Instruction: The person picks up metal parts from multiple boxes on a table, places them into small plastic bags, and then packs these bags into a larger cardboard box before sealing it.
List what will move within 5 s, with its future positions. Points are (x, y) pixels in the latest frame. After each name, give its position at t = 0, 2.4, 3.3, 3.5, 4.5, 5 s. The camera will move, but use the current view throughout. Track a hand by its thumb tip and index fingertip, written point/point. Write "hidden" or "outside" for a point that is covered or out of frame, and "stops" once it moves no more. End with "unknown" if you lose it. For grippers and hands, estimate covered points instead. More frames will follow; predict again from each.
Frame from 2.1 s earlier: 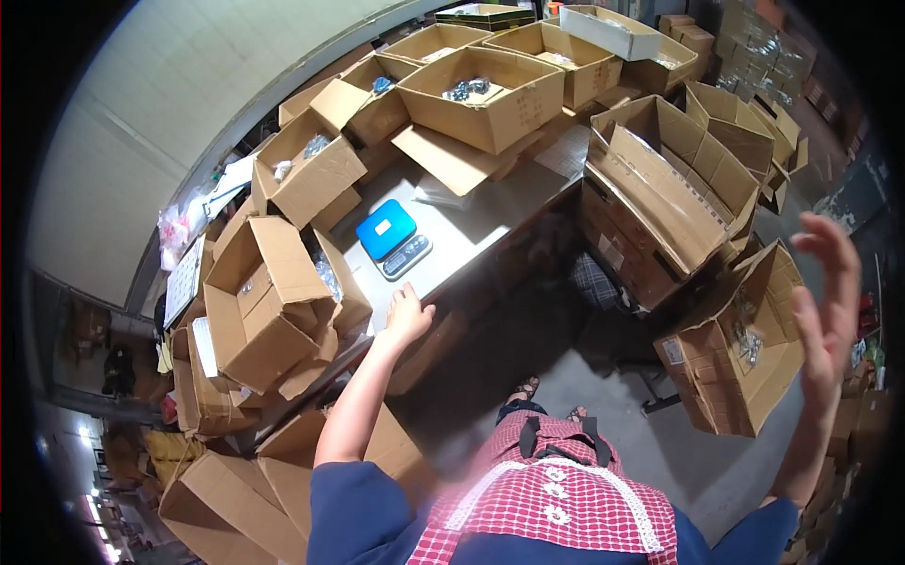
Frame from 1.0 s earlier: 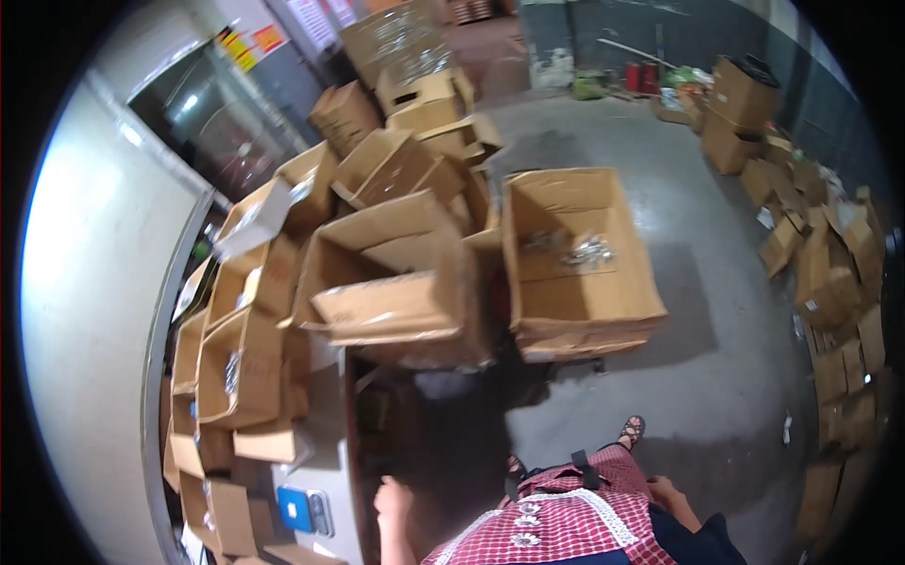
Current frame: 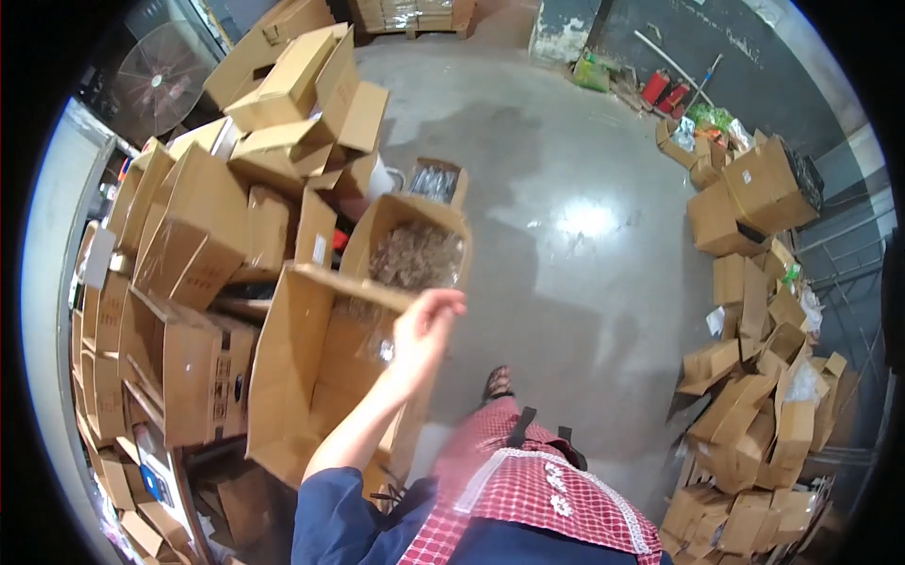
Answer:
left hand: (450, 312)/(461, 302) (285, 87)/(286, 90) (219, 113)/(223, 117) (214, 137)/(217, 139) (208, 158)/(203, 167) (211, 156)/(208, 166)

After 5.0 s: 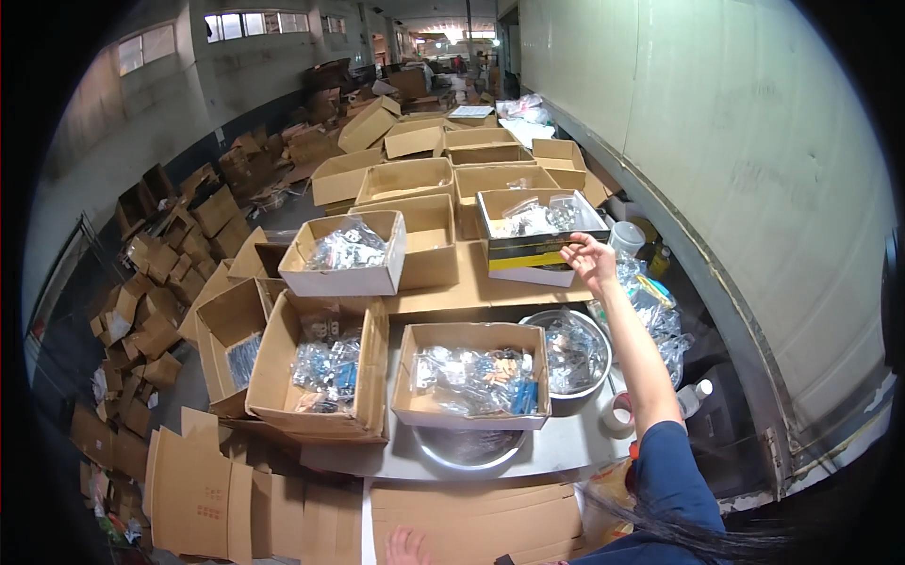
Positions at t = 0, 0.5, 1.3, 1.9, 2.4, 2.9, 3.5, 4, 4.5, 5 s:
left hand: (427, 553)/(418, 533) (430, 554)/(424, 536) (433, 550)/(424, 530) (439, 546)/(427, 526) (437, 540)/(422, 519) (433, 529)/(423, 517) outside outside outside outside
right hand: (579, 251)/(572, 237) (564, 306)/(559, 295) (462, 466)/(441, 453) (369, 452)/(358, 449) (341, 451)/(326, 448) (355, 529)/(341, 515) (377, 521)/(362, 491) (393, 492)/(395, 467) (392, 493)/(399, 476) (400, 479)/(418, 470)

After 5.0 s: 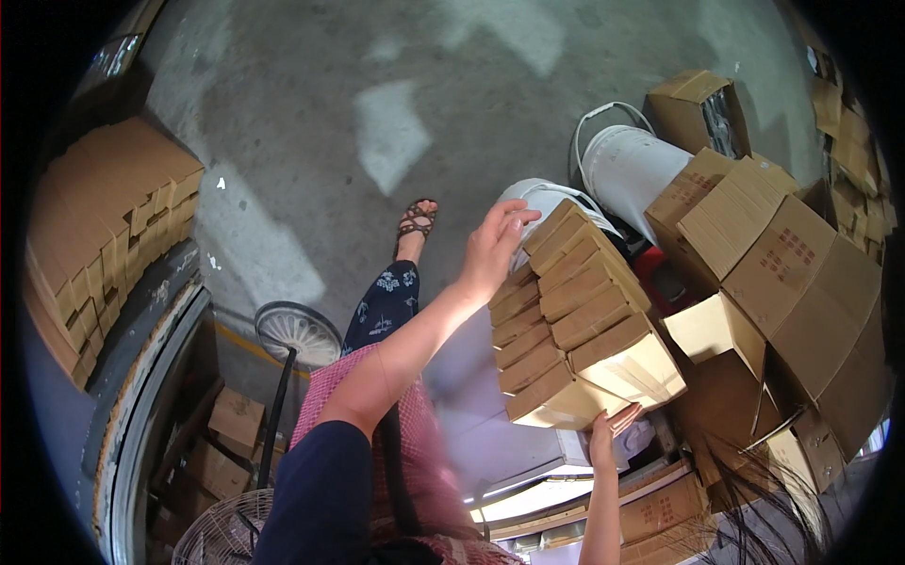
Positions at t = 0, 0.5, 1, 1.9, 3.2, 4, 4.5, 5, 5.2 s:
left hand: (517, 220)/(523, 207) (525, 231)/(531, 214) (537, 252)/(550, 237) (574, 325)/(595, 306) (497, 314)/(509, 303) (509, 345)/(521, 340) (518, 389)/(536, 381) (516, 406)/(532, 381) (514, 387)/(526, 366)
right hand: (593, 413)/(581, 417) (597, 412)/(598, 412) (593, 409)/(597, 406) (597, 400)/(626, 395) unknown

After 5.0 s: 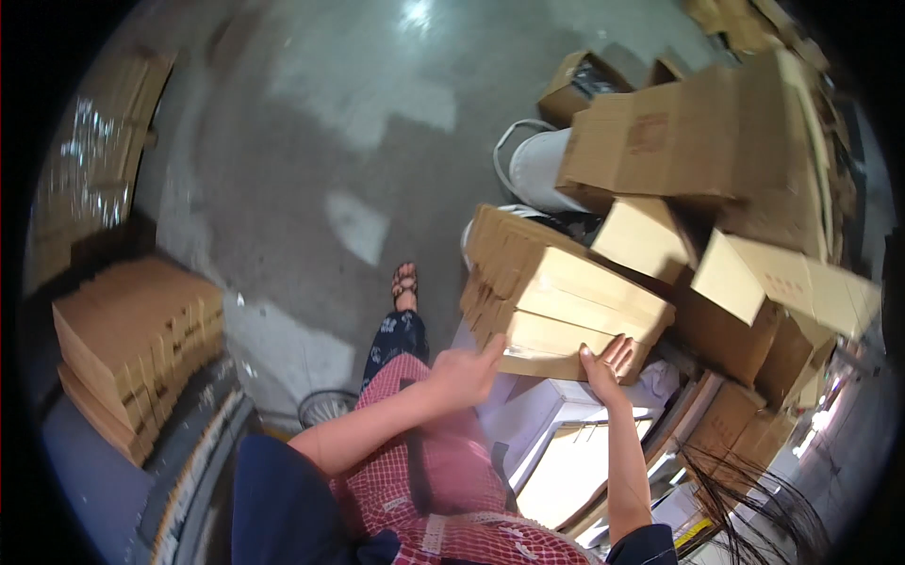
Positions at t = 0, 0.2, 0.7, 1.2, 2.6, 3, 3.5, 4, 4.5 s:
left hand: (497, 364)/(501, 339) (491, 350)/(494, 330) (452, 328)/(457, 323) (558, 394)/(561, 384) (562, 428)/(591, 407) (586, 399)/(601, 377) (790, 349)/(800, 337) (760, 290)/(761, 283) (763, 313)/(765, 304)
right hand: (583, 349)/(624, 339) (574, 342)/(616, 333) (662, 465)/(663, 449) (613, 519)/(619, 515) (614, 545)/(616, 543) (619, 483)/(622, 477) (600, 433)/(619, 427) (591, 433)/(608, 422) (591, 433)/(610, 424)

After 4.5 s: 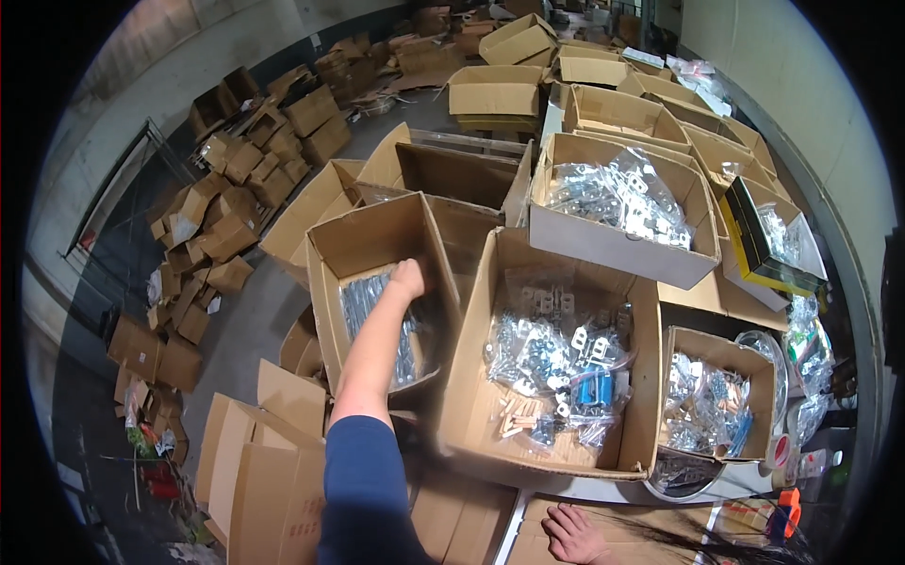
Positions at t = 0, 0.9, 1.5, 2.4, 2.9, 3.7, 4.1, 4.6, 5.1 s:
large brown cardboard box of bagged hardware: (554, 360) (554, 360) (554, 360) (524, 339) (576, 370) (595, 354) (592, 352) (590, 358) (575, 362)
clear plastic bag of dark metal rods: (410, 308) (536, 560) (568, 561) stops
left hand: (427, 276)/(420, 269) (494, 507)/(493, 512) (576, 530)/(574, 513) (436, 398)/(440, 403) (456, 452)/(462, 438) (560, 404)/(571, 398) (543, 354)/(539, 341) (552, 354)/(542, 342) (547, 356)/(553, 350)
right hand: (554, 538)/(547, 521) (566, 527)/(561, 515) (655, 537)/(666, 519) (663, 537)/(670, 521) (626, 473)/(622, 451) (641, 435)/(655, 418) (646, 429)/(661, 413) (642, 430)/(657, 419) (631, 433)/(647, 419)

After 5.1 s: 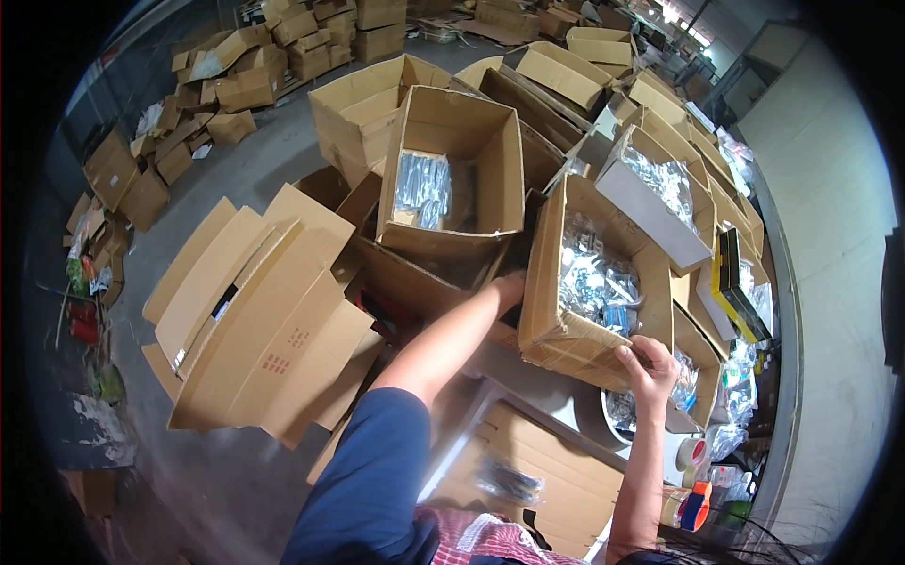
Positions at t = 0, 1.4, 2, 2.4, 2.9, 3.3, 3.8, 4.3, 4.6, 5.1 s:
large brown cardboard box of bagged hardware: (594, 285) (623, 298) (604, 315) stops
clear plastic bag of dark metal rods: (509, 480) (509, 480) (507, 488) (553, 495) (553, 495) (553, 495) (553, 495) (553, 495) (531, 475) (509, 467)
black square metal plate: hidden (510, 242) (468, 463) (497, 495) (500, 468) (486, 478) (471, 480) (482, 470) (488, 475) (488, 475)
left hand: (549, 288)/(550, 288) (504, 241)/(492, 241) (464, 458)/(460, 452) (499, 491)/(497, 486) (500, 469)/(497, 460) (492, 480)/(489, 452) (461, 473)/(466, 451) (480, 479)/(477, 447) (492, 481)/(509, 439) (485, 484)/(492, 445)
right hand: (625, 351)/(637, 346) (626, 343)/(636, 337) (506, 494)/(513, 469) (515, 500)/(525, 471) (514, 478)/(519, 459) (505, 489)/(502, 466) (496, 499)/(508, 477) (498, 492)/(515, 468) (514, 476)/(530, 454) (588, 448)/(607, 429)

